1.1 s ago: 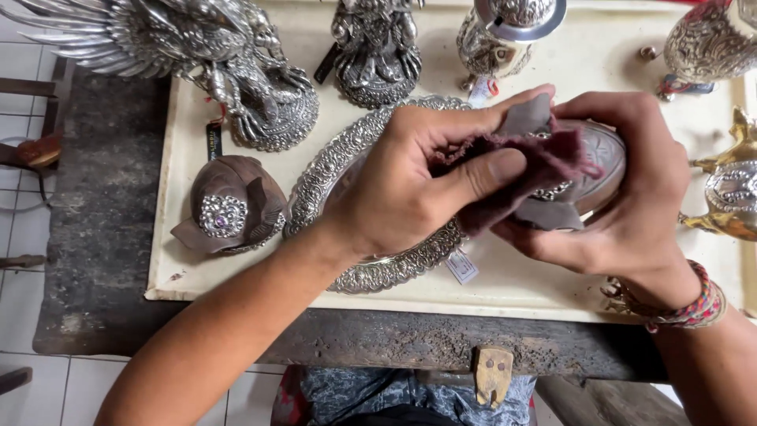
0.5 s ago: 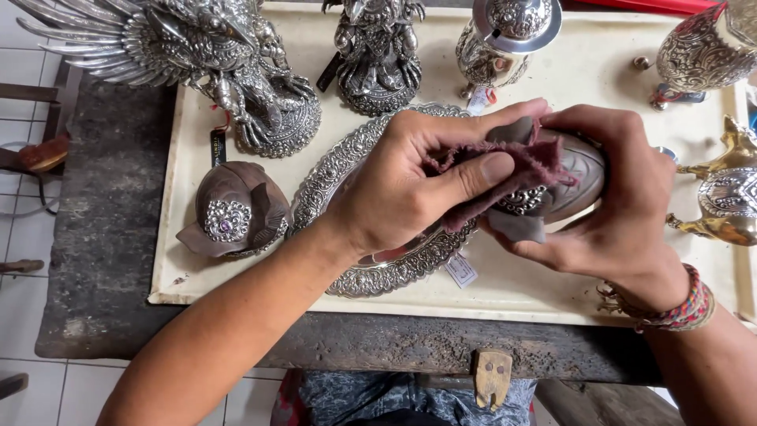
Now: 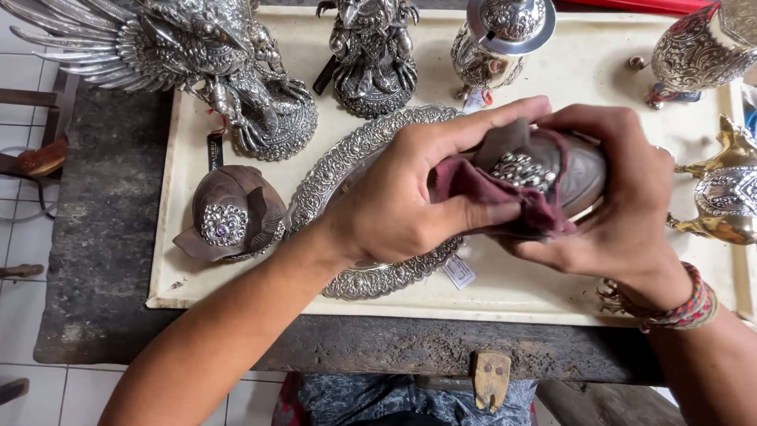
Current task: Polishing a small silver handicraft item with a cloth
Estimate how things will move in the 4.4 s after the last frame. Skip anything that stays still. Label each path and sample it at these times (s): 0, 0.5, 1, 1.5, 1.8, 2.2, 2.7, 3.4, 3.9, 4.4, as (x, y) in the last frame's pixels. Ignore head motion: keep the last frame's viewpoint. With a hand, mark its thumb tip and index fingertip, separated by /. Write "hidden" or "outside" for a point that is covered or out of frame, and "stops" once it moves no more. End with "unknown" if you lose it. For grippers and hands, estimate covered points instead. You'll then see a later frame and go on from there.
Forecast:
brown carved figurine with silver ornament: (542, 175) (536, 177) (521, 173) (557, 180) (507, 195) (531, 163) (537, 167) (539, 179) (548, 177) (548, 169)
maroon polishing cloth: (497, 199) (516, 191) (518, 204) (508, 199) (503, 182) (480, 139) (486, 171) (508, 223) (485, 182) (487, 181)
left hand: (519, 215)/(544, 106) (515, 173)/(543, 108) (538, 213)/(525, 117) (513, 189)/(549, 116) (502, 156)/(517, 130) (460, 113)/(495, 95) (523, 197)/(534, 110) (549, 225)/(525, 124) (509, 199)/(525, 126) (524, 203)/(517, 134)
right hand: (505, 230)/(558, 121) (494, 215)/(559, 124) (484, 229)/(545, 129) (522, 239)/(573, 127) (479, 234)/(542, 134) (515, 239)/(573, 107) (503, 214)/(573, 118) (513, 221)/(560, 121) (541, 225)/(545, 113) (568, 192)/(516, 119)

